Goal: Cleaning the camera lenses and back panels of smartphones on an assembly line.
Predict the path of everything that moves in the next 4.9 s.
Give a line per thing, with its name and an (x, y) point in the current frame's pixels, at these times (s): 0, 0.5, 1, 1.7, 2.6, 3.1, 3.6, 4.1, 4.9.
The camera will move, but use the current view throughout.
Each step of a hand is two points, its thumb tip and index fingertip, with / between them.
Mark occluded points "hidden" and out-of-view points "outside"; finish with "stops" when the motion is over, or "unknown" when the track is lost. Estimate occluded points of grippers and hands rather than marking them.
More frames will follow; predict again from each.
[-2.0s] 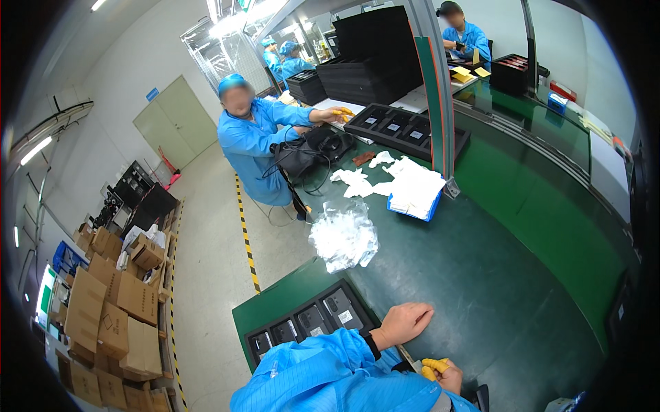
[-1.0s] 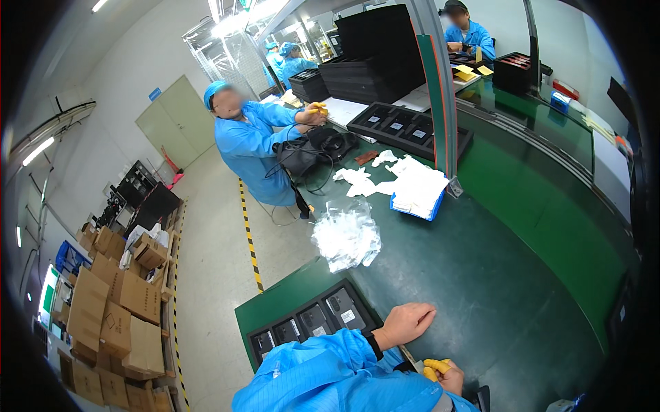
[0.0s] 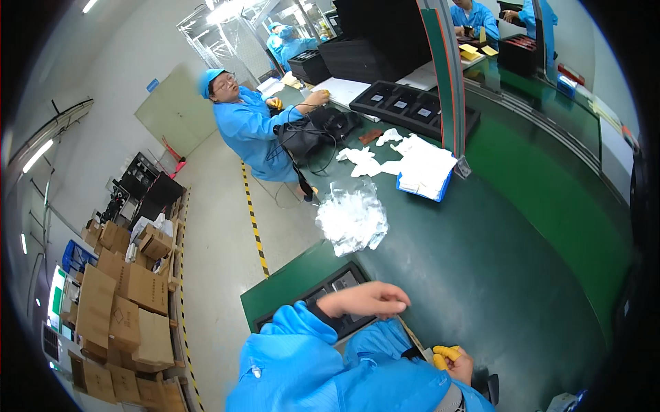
left hand: (402, 307)/(408, 306) (441, 312)/(429, 315) (440, 314)/(432, 315) (442, 292)/(433, 291) (446, 317)/(441, 317) stops

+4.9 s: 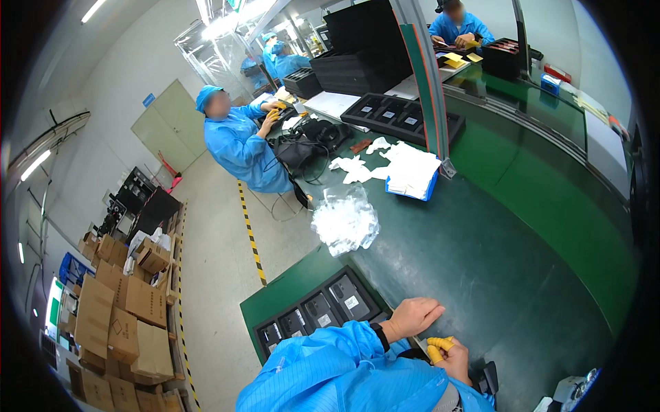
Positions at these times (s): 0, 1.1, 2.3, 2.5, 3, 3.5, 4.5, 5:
black foam tray of phones: (400, 117) (400, 117) (400, 117) (400, 117) (400, 117) (402, 119) (495, 165) (453, 175)
left hand: (440, 309)/(435, 310) (439, 313)/(434, 314) (442, 315)/(440, 314) (420, 290)/(420, 292) (409, 279)/(408, 282) (402, 284)/(406, 287) (407, 275)/(409, 279) (418, 271)/(411, 278)
right hand: (429, 350)/(430, 341) (426, 355)/(429, 343) (436, 349)/(438, 343) (474, 343)/(477, 331) (479, 155)/(478, 147) (447, 155)/(446, 151) (560, 236)/(565, 229) (507, 314)/(511, 302)

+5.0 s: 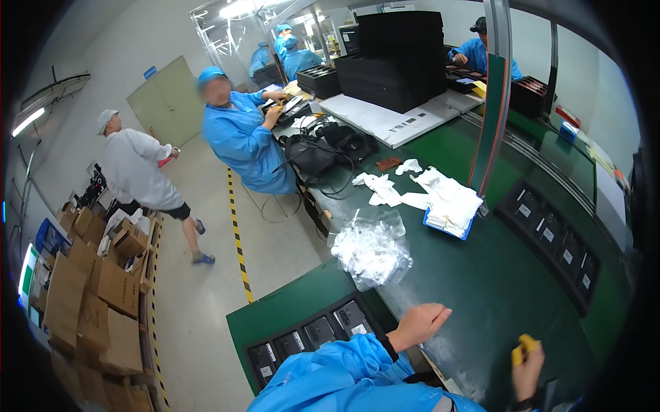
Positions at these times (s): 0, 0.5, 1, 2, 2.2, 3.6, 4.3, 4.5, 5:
black foam tray of phones: (315, 342) (315, 342) (315, 342) (315, 342) (315, 342) (320, 343) (288, 342) (288, 340) (473, 342)
right hand: (519, 352)/(524, 341) (451, 383)/(454, 377) (453, 381)/(454, 379) (452, 385)/(452, 378) (453, 384)/(457, 374) (379, 341)/(402, 326) (339, 372)/(361, 343) (364, 394)/(388, 353) outside/(531, 408)

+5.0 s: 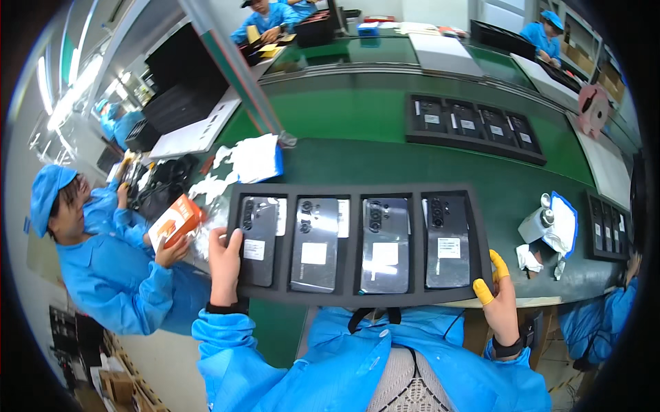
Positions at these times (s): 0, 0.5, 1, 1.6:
black foam tray of phones: (354, 245) (396, 244) (389, 223) (382, 221)
left hand: (242, 232)/(236, 232) (304, 226)/(291, 213) (317, 240)/(295, 224) (315, 244)/(297, 227)
right hand: (474, 285)/(491, 254) (494, 273)/(507, 247) (421, 269)/(418, 256) (410, 278)/(407, 265)

